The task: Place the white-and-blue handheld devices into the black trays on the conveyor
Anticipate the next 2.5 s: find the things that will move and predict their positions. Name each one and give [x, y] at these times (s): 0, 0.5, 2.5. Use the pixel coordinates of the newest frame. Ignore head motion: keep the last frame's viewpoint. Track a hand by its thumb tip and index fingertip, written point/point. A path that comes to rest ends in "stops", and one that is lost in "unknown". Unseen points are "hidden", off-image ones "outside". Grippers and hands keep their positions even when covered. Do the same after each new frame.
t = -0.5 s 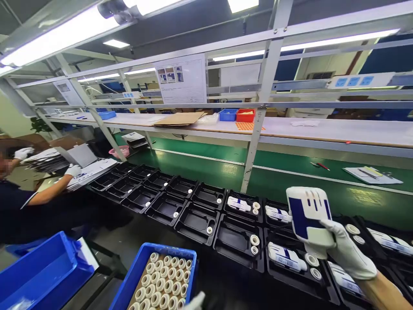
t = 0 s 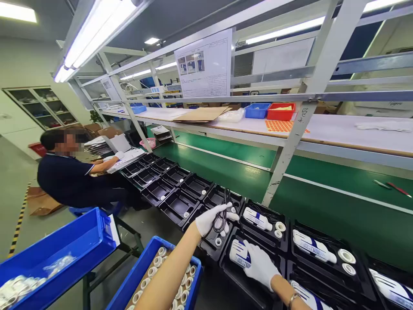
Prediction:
left hand: [227, 202]/[234, 206] [240, 214]/[240, 216] [245, 245]/[248, 248]
right hand: [248, 266]/[242, 244] [244, 241]/[246, 233] [265, 259]/[255, 254]

